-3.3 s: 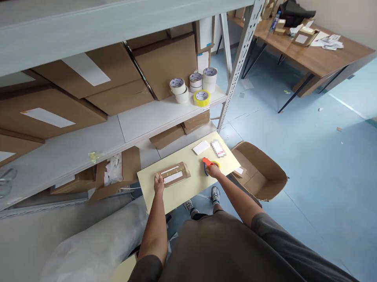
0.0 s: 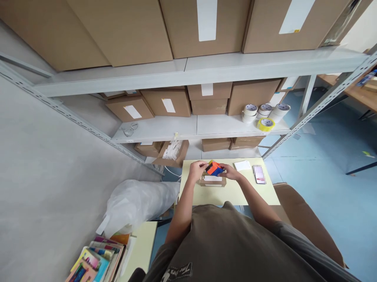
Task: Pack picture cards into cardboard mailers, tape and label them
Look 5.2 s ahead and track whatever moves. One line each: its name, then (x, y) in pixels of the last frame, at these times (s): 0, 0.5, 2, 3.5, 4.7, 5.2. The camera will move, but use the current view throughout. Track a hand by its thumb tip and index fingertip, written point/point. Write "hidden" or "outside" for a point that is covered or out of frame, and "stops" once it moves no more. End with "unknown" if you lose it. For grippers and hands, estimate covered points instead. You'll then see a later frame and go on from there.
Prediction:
small cardboard box: (213, 179) (213, 179) (212, 177) (211, 175) (223, 178) (209, 177)
orange and blue tape dispenser: (214, 168) (221, 172) (211, 173) (225, 172) (249, 181) (211, 174)
left hand: (208, 164)/(209, 164) (199, 163)/(200, 164) (201, 173)/(200, 174) (199, 172)/(199, 173) (217, 169)/(217, 171) (201, 170)/(200, 170)
right hand: (217, 175)/(217, 171) (220, 175)/(225, 174) (211, 175)/(217, 174) (227, 173)/(233, 175) (249, 182)/(256, 185) (212, 174)/(218, 175)

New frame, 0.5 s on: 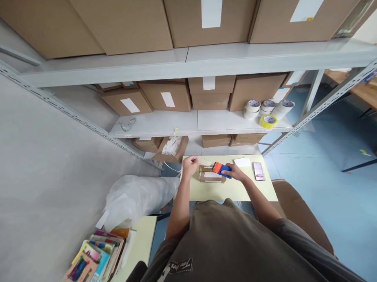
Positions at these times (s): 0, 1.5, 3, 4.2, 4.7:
small cardboard box: (211, 175) (211, 174) (211, 171) (222, 174) (208, 174)
orange and blue tape dispenser: (221, 169) (211, 170) (225, 169) (249, 179) (211, 171)
left hand: (199, 159)/(200, 161) (200, 170)/(199, 170) (198, 168)/(198, 169) (216, 166)/(216, 168) (200, 166)/(200, 167)
right hand: (221, 172)/(225, 171) (211, 172)/(216, 171) (227, 170)/(233, 172) (249, 179)/(255, 182) (212, 171)/(218, 172)

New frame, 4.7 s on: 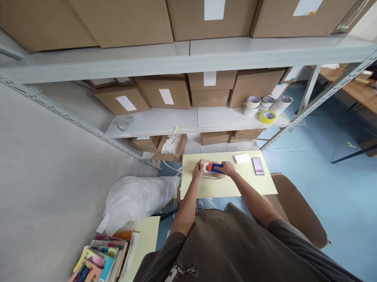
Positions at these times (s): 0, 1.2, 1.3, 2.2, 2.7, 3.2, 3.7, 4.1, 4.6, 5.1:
small cardboard box: (211, 171) (222, 172) (218, 171) (209, 169) (209, 171) (208, 170) (210, 169) (213, 164) stops
orange and blue tape dispenser: (215, 168) (246, 174) (237, 170) (234, 169) (229, 174) (240, 175) stops
left hand: (203, 164)/(202, 165) (210, 167)/(209, 170) (207, 166)/(204, 167) (204, 162)/(200, 161) (203, 162)/(200, 162) (203, 162)/(200, 161) (203, 162)/(201, 160) (210, 174)/(205, 167) (213, 167)/(212, 160) (236, 159)/(234, 156)
right hand: (215, 168)/(221, 169) (246, 173)/(252, 176) (238, 170)/(244, 171) (234, 169)/(241, 169) (225, 172)/(228, 173) (238, 182)/(238, 175) (216, 168)/(215, 168) (217, 179)/(217, 172) (229, 173)/(231, 165) (246, 163)/(246, 156)

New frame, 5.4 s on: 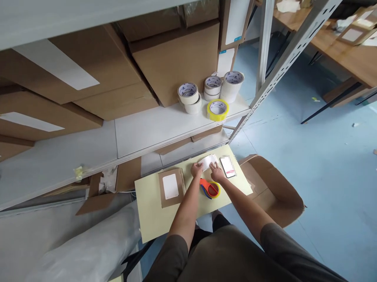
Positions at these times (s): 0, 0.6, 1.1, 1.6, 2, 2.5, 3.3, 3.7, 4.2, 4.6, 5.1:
single white label: hidden hidden hidden hidden hidden (199, 176) (190, 190) (157, 194) (163, 195) (180, 198) (180, 198)
left hand: (202, 164)/(200, 163) (206, 166)/(203, 166) (202, 172)/(199, 171) (206, 173)/(202, 173) (203, 177)/(200, 176) (199, 175)/(197, 175) (190, 195)/(187, 191) (162, 200)/(163, 191) (170, 199)/(164, 190) (171, 210)/(174, 202) (180, 210)/(182, 208)
right hand: (213, 174)/(209, 164) (210, 164)/(212, 158) (215, 163)/(219, 164) (219, 165)/(222, 165) (219, 169)/(220, 168) (222, 167)/(223, 166) (190, 179)/(190, 171) (175, 205)/(175, 201) (176, 211)/(178, 211) (180, 212)/(181, 210) (180, 208)/(184, 206)

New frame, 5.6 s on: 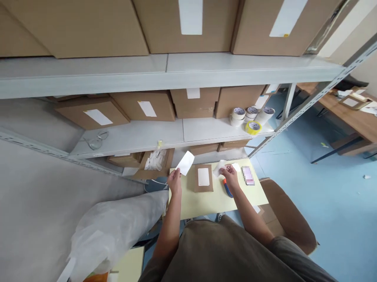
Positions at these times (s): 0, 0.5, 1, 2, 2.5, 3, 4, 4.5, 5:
small cardboard box: (203, 178) (203, 178) (203, 178) (203, 178) (204, 177) (200, 178) (193, 179) (265, 175) (311, 196)
single white label: (185, 163) (145, 186) (170, 188) (203, 176) (203, 177) (199, 177) (188, 180) hidden hidden
label backing paper: (220, 168) (159, 167) hidden hidden hidden hidden hidden hidden hidden
left hand: (179, 168)/(179, 170) (141, 194)/(144, 193) (170, 188)/(172, 188) (199, 180)/(201, 182) (200, 184)/(201, 179) (201, 184)/(195, 176) (195, 192)/(190, 180) (259, 185)/(253, 171) (307, 196)/(300, 187)
right hand: (221, 169)/(224, 170) (159, 168)/(164, 166) (171, 183)/(173, 188) (207, 181)/(209, 177) (209, 182)/(208, 176) (206, 186)/(205, 182) (199, 187)/(200, 180) (266, 188)/(267, 182) (311, 205)/(309, 201)

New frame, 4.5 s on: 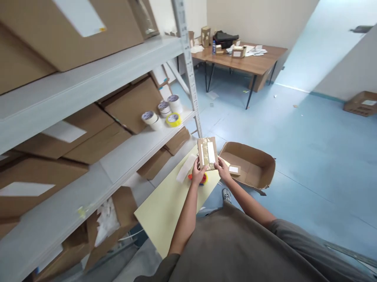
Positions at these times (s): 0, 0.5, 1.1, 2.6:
small cardboard box: (207, 154) (245, 141) (233, 147) hidden
left hand: (208, 166)/(199, 156) (243, 144)/(238, 140) (222, 134)/(218, 133) (190, 197)/(190, 196)
right hand: (214, 163)/(215, 156) (249, 147)/(248, 144) (240, 135)/(239, 131) (200, 181)/(199, 179)

